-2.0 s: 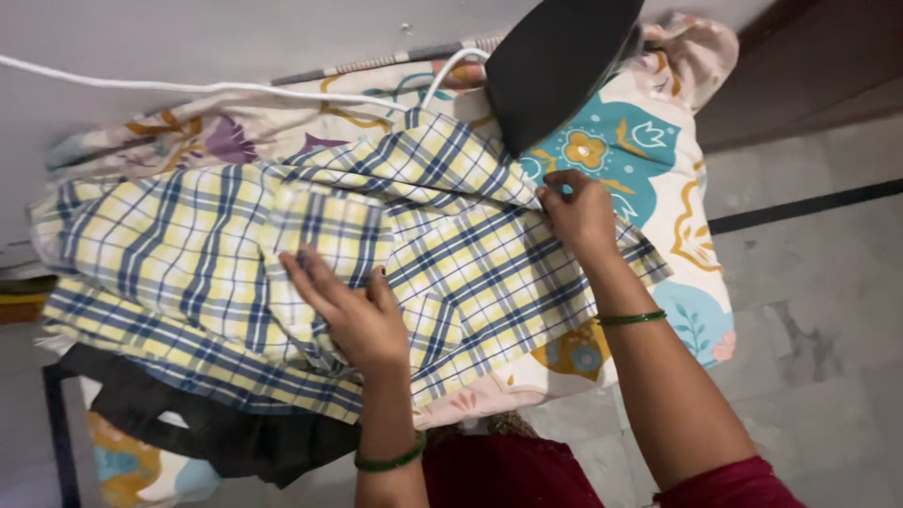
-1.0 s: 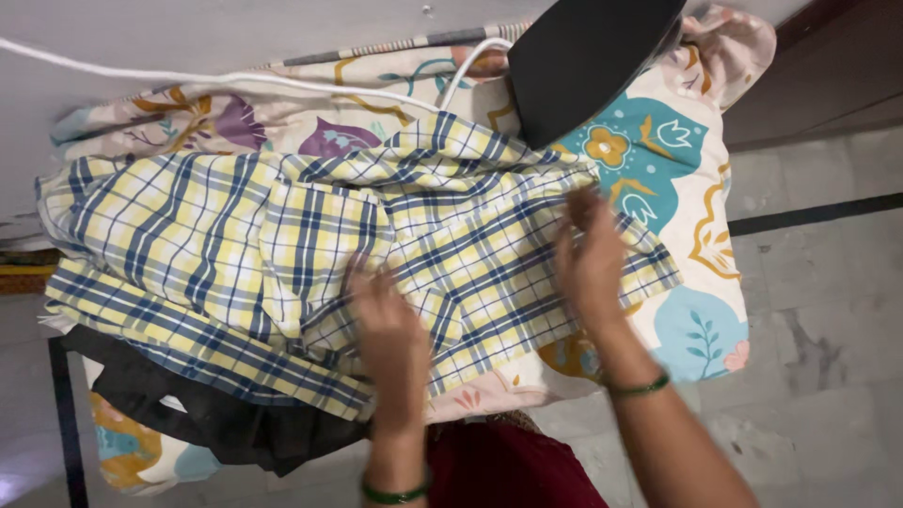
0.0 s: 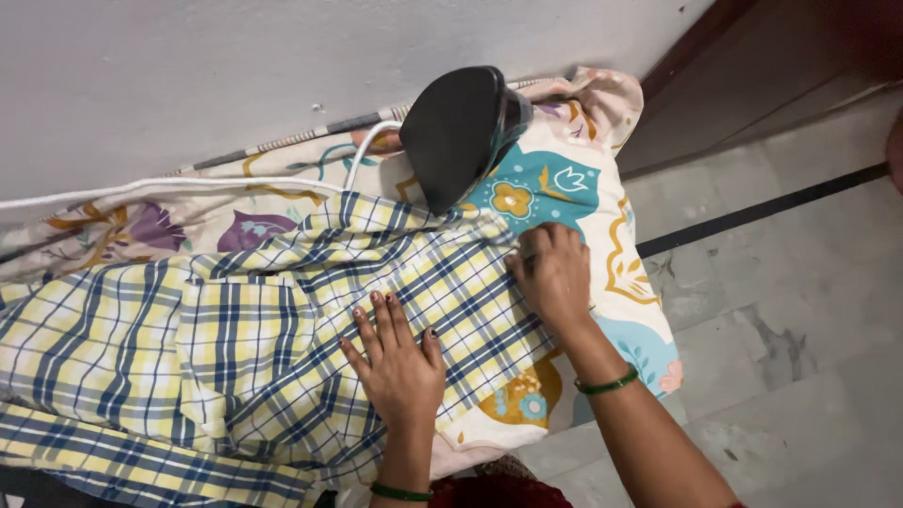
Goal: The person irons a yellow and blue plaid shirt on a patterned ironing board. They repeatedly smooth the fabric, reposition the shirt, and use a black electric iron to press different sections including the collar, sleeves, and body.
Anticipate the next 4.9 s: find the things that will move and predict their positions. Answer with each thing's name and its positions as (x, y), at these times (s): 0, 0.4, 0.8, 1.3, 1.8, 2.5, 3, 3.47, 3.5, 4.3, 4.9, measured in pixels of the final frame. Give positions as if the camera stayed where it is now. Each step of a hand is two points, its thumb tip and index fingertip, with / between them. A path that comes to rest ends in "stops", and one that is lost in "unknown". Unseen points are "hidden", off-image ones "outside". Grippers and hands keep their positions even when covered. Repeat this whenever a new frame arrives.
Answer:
yellow and blue plaid shirt: (275, 339) (283, 339) (287, 344) (289, 340) (282, 339) (254, 339) (254, 342) (240, 345) (233, 347) (260, 347) (266, 340)
black electric iron with white cord: (459, 137) (459, 137) (459, 137) (459, 137) (449, 133) (456, 291) (476, 304) (467, 268) (464, 263) (484, 258) (413, 284)
left hand: (426, 329)/(387, 297) (428, 331)/(390, 297) (430, 342)/(390, 297) (363, 366)/(326, 335) (356, 371)/(319, 342) (345, 367)/(308, 337) (392, 266)/(397, 229) (387, 228)/(398, 194) (382, 235)/(389, 200) (355, 342)/(338, 303) (328, 381)/(291, 349)
right hand: (513, 260)/(528, 238) (516, 225)/(519, 209) (422, 356)/(412, 320) (483, 272)/(500, 226) (483, 146)/(479, 101) (462, 296)/(412, 292) (479, 333)/(434, 301) (458, 273)/(437, 233) (455, 268)/(435, 226) (478, 252)/(461, 207) (415, 295)/(379, 262)

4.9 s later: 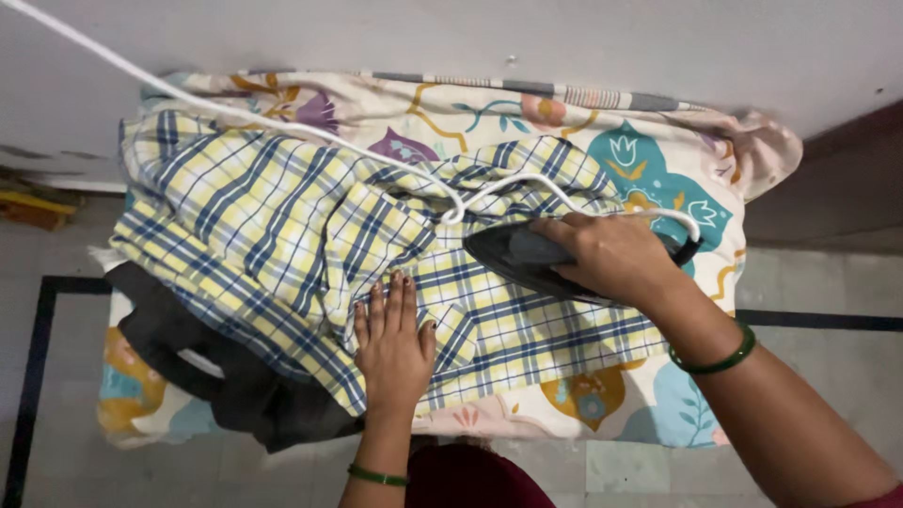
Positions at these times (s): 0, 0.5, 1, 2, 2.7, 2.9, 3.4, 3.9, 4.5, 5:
yellow and blue plaid shirt: (388, 261) (388, 256) (382, 250) (376, 253) (366, 251) (369, 249) (373, 254) stops
black electric iron with white cord: (564, 258) (517, 279) (515, 292) (480, 349) (482, 363) (446, 340) (430, 344) (489, 344) (524, 333) (539, 331)
left hand: (430, 320)/(407, 279) (429, 322)/(408, 283) (424, 318)/(407, 279) (355, 344)/(356, 314) (355, 366)/(320, 346) (351, 362)/(316, 339) (357, 372)/(308, 340) (358, 371)/(345, 329) (444, 323)/(416, 277) (441, 323)/(414, 277)
right hand: (561, 270)/(538, 227) (507, 288)/(491, 244) (498, 292)/(500, 247) (464, 346)/(474, 311) (463, 381)/(458, 329) (429, 354)/(430, 310) (409, 364)/(418, 321) (475, 346)/(490, 308) (504, 327)/(519, 291) (522, 325)/(536, 290)

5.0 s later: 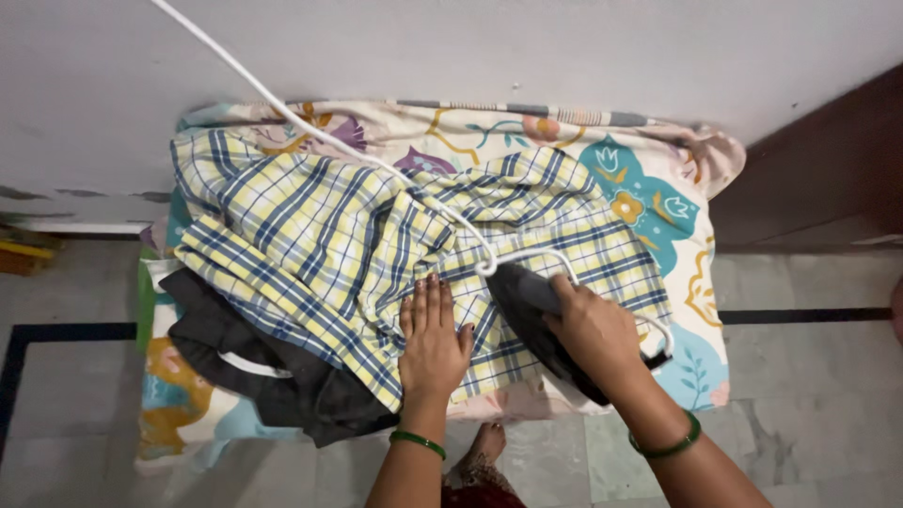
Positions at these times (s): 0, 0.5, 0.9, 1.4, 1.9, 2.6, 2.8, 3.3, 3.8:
yellow and blue plaid shirt: (409, 261) (399, 264) (412, 257) (414, 253) (422, 250) (430, 250) (424, 258) (444, 237) (444, 237)
black electric iron with white cord: (557, 325) (569, 277) (613, 302) (649, 295) (655, 243) (676, 235) (682, 261) (748, 233) (723, 158)
left hand: (469, 322)/(443, 282) (465, 324)/(440, 284) (474, 320)/(447, 279) (562, 287)/(536, 249) (560, 286)/(536, 248) (561, 286)/(535, 248) (560, 287)/(536, 249) (701, 59)/(713, 69) (714, 27)/(699, 62)
right hand: (547, 317)/(557, 286) (561, 266)/(573, 236) (601, 296)/(615, 266) (631, 293)/(646, 260) (634, 240)/(647, 209) (655, 234)/(666, 204) (660, 265)/(671, 234) (760, 247)/(748, 220) (730, 155)/(727, 146)

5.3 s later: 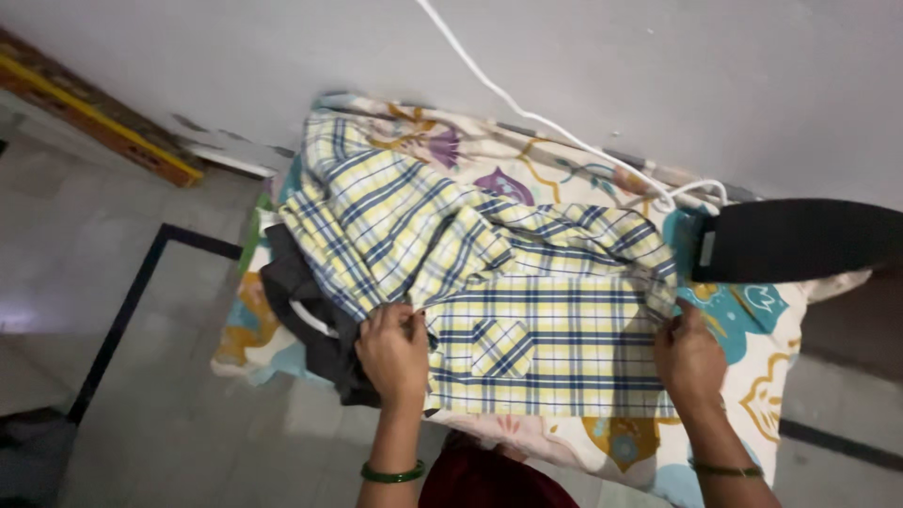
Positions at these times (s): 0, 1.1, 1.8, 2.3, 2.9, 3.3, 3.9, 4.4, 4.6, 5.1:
yellow and blue plaid shirt: (473, 268) (561, 406) (731, 455) (276, 478) (547, 391) (520, 331) (506, 332) (520, 348) (525, 342) (516, 347)
black electric iron with white cord: (790, 240) (790, 240) (790, 240) (790, 240) (790, 240) (790, 240) (790, 240) (790, 240) (790, 240) (752, 261)
left hand: (420, 314)/(408, 311) (533, 322)/(498, 286) (437, 277)/(412, 223) (143, 424)/(136, 369) (519, 255)/(529, 225) (589, 311)/(599, 275) (583, 328)/(587, 287) (549, 299)/(550, 259) (545, 298)/(549, 259) (540, 296)/(546, 262)
right hand: (660, 326)/(675, 300) (835, 175)/(826, 174) outside outside/(518, 496) (733, 380)/(725, 383) (622, 326)/(635, 301) (647, 326)/(691, 308) (619, 324)/(657, 304) (702, 343)/(747, 324) (766, 291)/(805, 255)

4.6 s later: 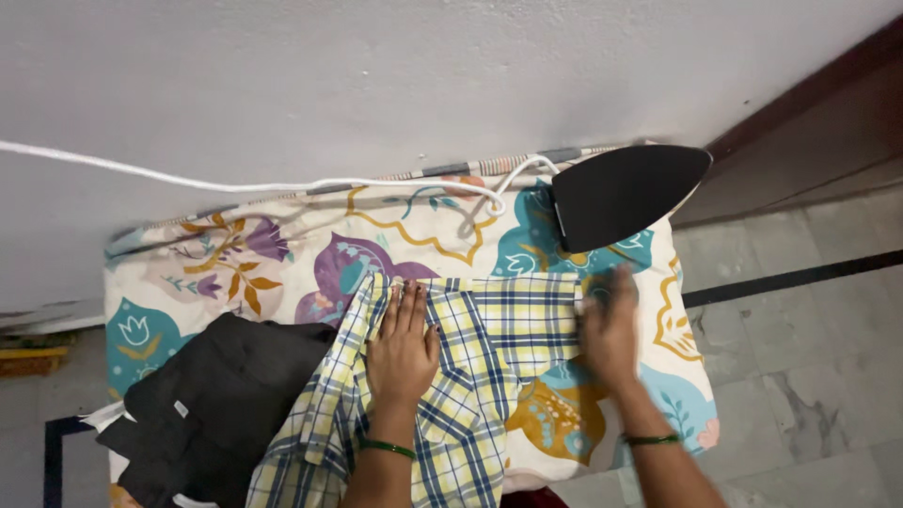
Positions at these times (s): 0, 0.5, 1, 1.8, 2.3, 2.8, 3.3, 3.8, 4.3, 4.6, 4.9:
yellow and blue plaid shirt: (420, 388) (415, 396) (408, 404) (402, 413) (400, 410) (402, 404) (408, 403) (392, 395) (395, 391) (398, 396) (390, 389)
black electric iron with white cord: (624, 193) (592, 218) (541, 336) (508, 353) (462, 359) (461, 327) (567, 360) (599, 354) (594, 310) (621, 353) (598, 305)
left hand: (431, 324)/(418, 283) (424, 326)/(416, 288) (419, 345)/(406, 309) (400, 373)/(387, 342) (385, 384)/(373, 336) (387, 385)/(380, 335) (389, 377)/(379, 336) (514, 331)/(486, 292) stops
right hand: (591, 302)/(622, 265) (617, 240)/(633, 195) (547, 348)/(529, 310) (506, 363)/(486, 313) (459, 367)/(450, 321) (454, 317)/(458, 278) (553, 349)/(560, 306) (587, 333)/(603, 294) (578, 290)/(598, 256) (607, 336)/(627, 301) (583, 285)/(604, 251)

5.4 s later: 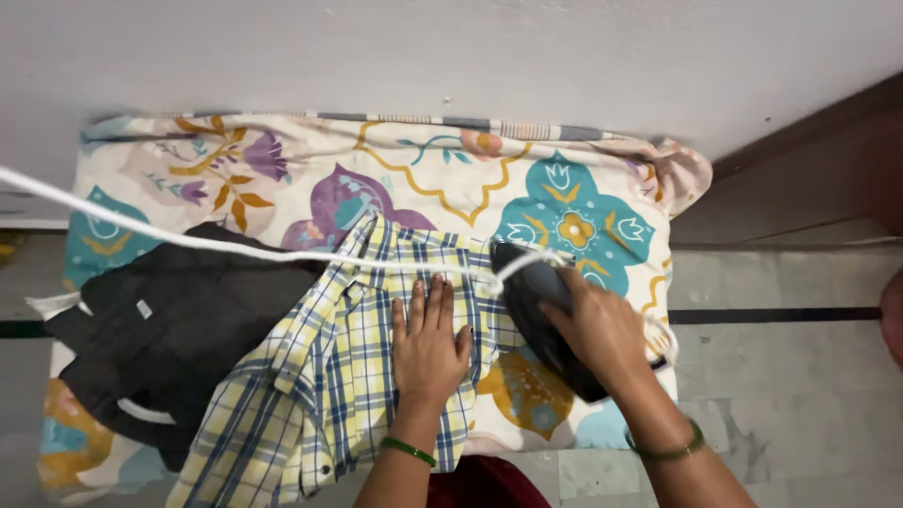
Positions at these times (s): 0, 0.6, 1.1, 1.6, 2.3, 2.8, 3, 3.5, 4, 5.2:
yellow and blue plaid shirt: (360, 360) (415, 348) (415, 348) (415, 348) (401, 362) (385, 374) (361, 391) (374, 471) outside outside
black electric iron with white cord: (557, 313) (599, 332) (646, 244) (584, 182) stops
left hand: (466, 326)/(446, 283) (428, 221)/(433, 218) outside/(573, 14) (446, 121)/(439, 135) (377, 274)/(369, 251) (396, 274)/(387, 261) (402, 328)/(409, 308) (338, 444)/(331, 411) outside unknown
right hand: (544, 307)/(562, 269) (596, 341)/(567, 310) (663, 240)/(667, 216) (605, 197)/(610, 163) (497, 307)/(499, 294) (457, 292)/(449, 277) (434, 343)/(411, 290) (472, 417)/(450, 387) outside outside

